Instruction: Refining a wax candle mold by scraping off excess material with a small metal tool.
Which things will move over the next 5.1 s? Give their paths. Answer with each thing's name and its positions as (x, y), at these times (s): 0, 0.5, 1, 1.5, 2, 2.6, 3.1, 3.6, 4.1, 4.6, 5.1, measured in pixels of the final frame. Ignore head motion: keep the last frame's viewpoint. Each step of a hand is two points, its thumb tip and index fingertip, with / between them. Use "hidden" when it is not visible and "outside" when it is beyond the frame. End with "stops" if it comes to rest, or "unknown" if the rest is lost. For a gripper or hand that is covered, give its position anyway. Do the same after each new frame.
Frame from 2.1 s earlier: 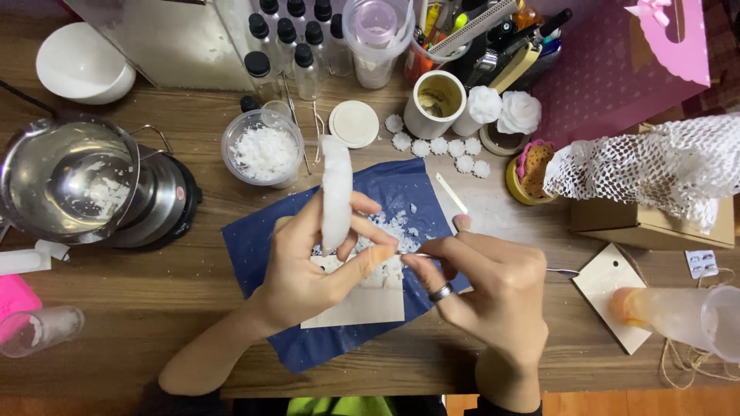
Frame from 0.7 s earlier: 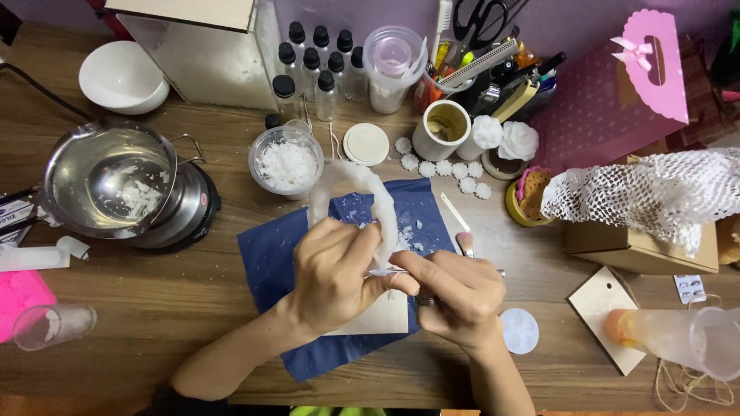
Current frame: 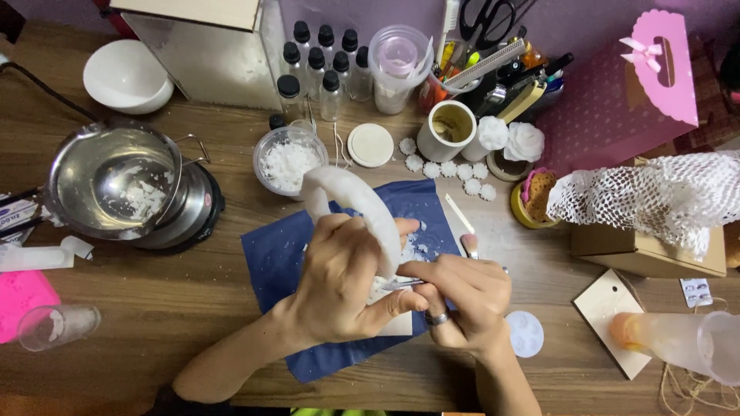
white wax ring: (356, 222) (367, 227) (383, 224) (369, 220) (378, 231) (374, 229) (374, 228) (384, 220) (359, 211) (355, 218) (387, 290)
thin metal spatula tool: (443, 277) (439, 277) (442, 277) (441, 281) (447, 287) (451, 290) (440, 280) (462, 270) (473, 265) (488, 274) (484, 273)
left hand: (423, 306)/(396, 245) (428, 288)/(386, 265) (429, 305)/(381, 279) (420, 295)/(415, 234) (429, 312)/(391, 271) (419, 321)/(418, 238) (402, 306)/(387, 271) (393, 284)/(417, 230) (394, 252)/(399, 201) (403, 275)/(394, 201) (368, 324)/(375, 310)
right hand: (425, 288)/(404, 273) (431, 277)/(417, 275) (423, 276)/(405, 278) (418, 281)/(403, 286) (431, 284)/(406, 281) (420, 295)/(414, 295) (413, 281)/(397, 281) (443, 263)/(431, 267) (443, 253)/(429, 253) (430, 260)/(438, 268) (407, 316)/(408, 262)

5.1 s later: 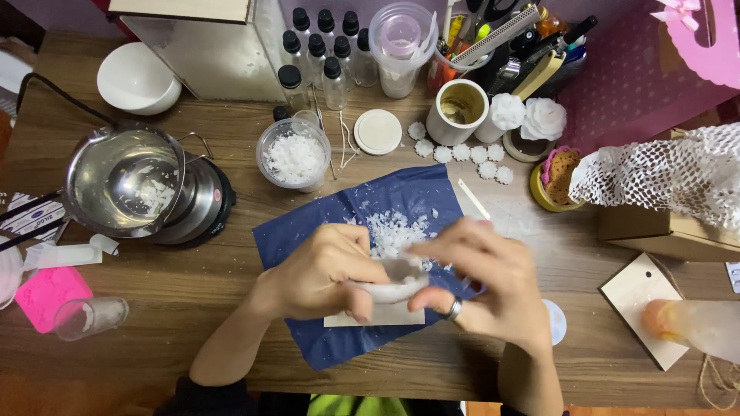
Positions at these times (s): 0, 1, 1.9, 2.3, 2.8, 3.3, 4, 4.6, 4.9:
white wax ring: (387, 281) (377, 217) (386, 261) (391, 215) (407, 219) (397, 234) (384, 218) (398, 222) (400, 225)
thin metal spatula tool: (491, 262) (481, 260) hidden hidden hidden (501, 275) (481, 282) (476, 265) (480, 267)
left hand: (364, 317)/(379, 301) (337, 164)/(408, 172) (338, 250)/(361, 274) (416, 262)/(423, 220) (415, 259)/(423, 234) (403, 263)/(392, 248) (417, 262)/(395, 260) (407, 250)/(398, 229) (399, 265)/(393, 251)
right hand: (407, 308)/(409, 252) (420, 248)/(419, 256) (436, 260)/(417, 253) (473, 280)/(435, 213) (473, 262)/(458, 252) (476, 258)/(463, 250) (440, 272)/(447, 202) (426, 249)/(418, 212) (432, 252)/(414, 220)

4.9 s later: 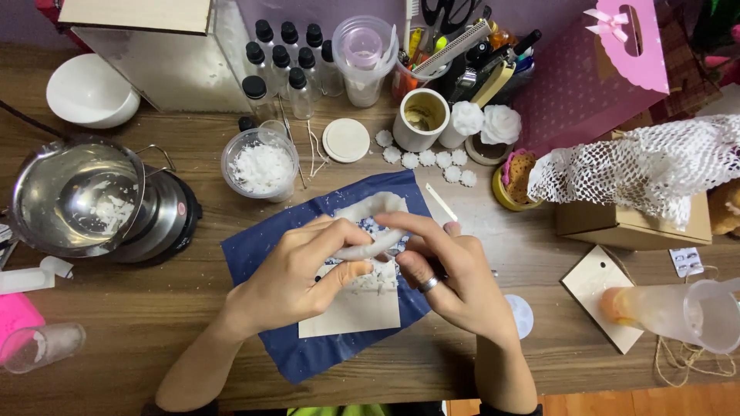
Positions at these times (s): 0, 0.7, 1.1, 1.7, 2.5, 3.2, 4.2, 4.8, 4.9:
white wax ring: (368, 228) (363, 260) (364, 260) (364, 273) (381, 257) (356, 211) (323, 264) (369, 230) (369, 226)
thin metal spatula tool: (445, 263) (440, 266) (438, 274) (441, 278) (445, 281) (426, 278) (341, 289) (381, 276) (377, 274)
left hand: (369, 267)/(363, 253) (392, 284)/(387, 224) (378, 281)/(383, 238) (384, 296)/(383, 254) (357, 249)/(382, 259) (352, 205)/(387, 205) (356, 283)/(361, 255) (401, 264)/(393, 233) (402, 253)/(396, 224)
right hand: (400, 252)/(382, 222) (393, 255)/(373, 245) (389, 277)/(371, 241) (394, 282)/(362, 250) (409, 304)/(353, 255) (405, 285)/(392, 250) (419, 351)/(430, 346) (394, 226)/(390, 218) (395, 223)/(398, 214)

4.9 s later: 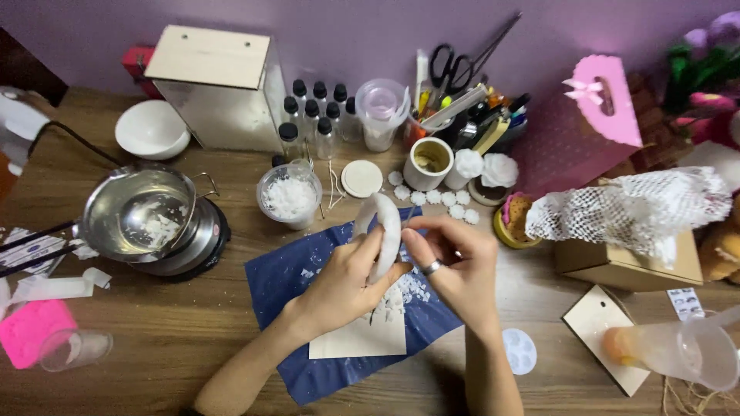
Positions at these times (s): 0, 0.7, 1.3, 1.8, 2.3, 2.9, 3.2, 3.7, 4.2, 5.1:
white wax ring: (377, 237) (355, 206) (354, 204) (355, 212) (363, 211) (357, 215) (355, 212) (359, 216) stops
thin metal spatula tool: (384, 280) (437, 249) (424, 260) (433, 261) (429, 260) (431, 261) (432, 271) (435, 263) (433, 266) (440, 258)
left hand: (406, 261)/(402, 235) (395, 245)/(391, 208) (410, 265)/(390, 221) (415, 276)/(382, 242) (416, 276)/(383, 249) (413, 277)/(393, 231) (408, 282)/(398, 229) (417, 285)/(377, 254) (413, 282)/(399, 233) (408, 277)/(370, 258)
right hand: (401, 234)/(404, 226) (420, 234)/(410, 247) (403, 267)/(391, 256) (403, 257)/(393, 265) (410, 260)/(404, 273) (409, 260)/(397, 265) (404, 272)/(401, 285) (400, 261)/(409, 281) (404, 264)/(416, 288) (402, 254)/(401, 272)

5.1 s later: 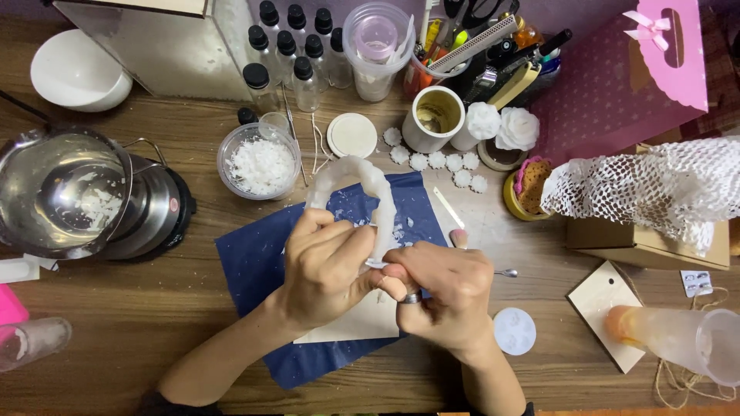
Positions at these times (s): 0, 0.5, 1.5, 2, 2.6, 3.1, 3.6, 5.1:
white wax ring: (351, 210) (361, 211) (349, 208) (360, 226) (362, 222) (364, 240) (354, 236) (342, 219)
thin metal spatula tool: (442, 268) (446, 262) (445, 274) (443, 276) (441, 280) (440, 283) (440, 285) (482, 282)
left hand: (401, 294)/(358, 261) (413, 305)/(372, 261) (399, 312)/(376, 258) (408, 310)/(354, 284) (399, 306)/(355, 278) (405, 302)/(355, 298) (399, 313)/(353, 288) (388, 260)/(364, 255)
right hand: (395, 263)/(395, 280) (390, 268)/(397, 274) (403, 276)/(403, 287) (405, 275)/(398, 290) (394, 291)/(387, 284) (426, 291)/(399, 290) (418, 307)/(400, 306) (431, 271)/(409, 260)

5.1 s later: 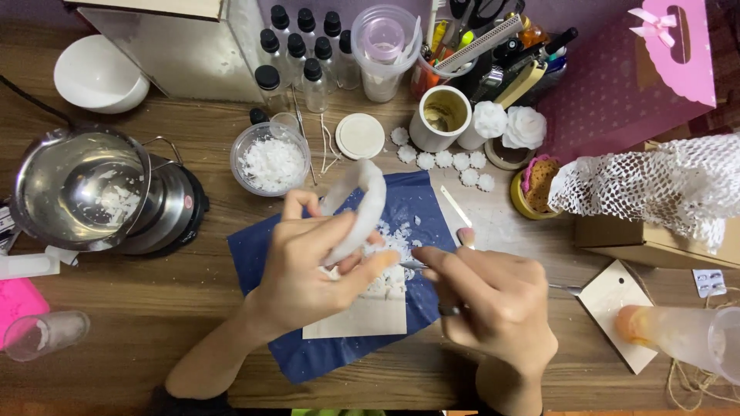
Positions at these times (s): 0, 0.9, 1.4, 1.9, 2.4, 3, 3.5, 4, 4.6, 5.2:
white wax ring: (353, 215) (366, 222) (351, 210) (347, 205) (358, 209) (358, 215) (385, 227) (377, 232) (387, 234) (389, 238)
thin metal spatula tool: (491, 277) (461, 287) (444, 302) (451, 281) (406, 285) (444, 260) (472, 289) (483, 300) (496, 316) (503, 315)
left hand: (398, 256)/(374, 251) (408, 330)/(410, 226) (425, 307)/(369, 249) (414, 333)/(379, 227) (385, 261)/(381, 232) (412, 345)/(395, 229) (408, 296)/(394, 269) (426, 309)/(374, 274) (409, 316)/(400, 273) (414, 324)/(430, 235)
right hand: (440, 266)/(419, 256) (442, 277)/(427, 278) (358, 342)/(399, 313) (395, 284)/(412, 285) (345, 317)/(361, 289) (454, 296)/(419, 246) (423, 275)/(405, 258) (423, 278)/(412, 264) (428, 304)/(412, 278) (416, 295)/(422, 284)

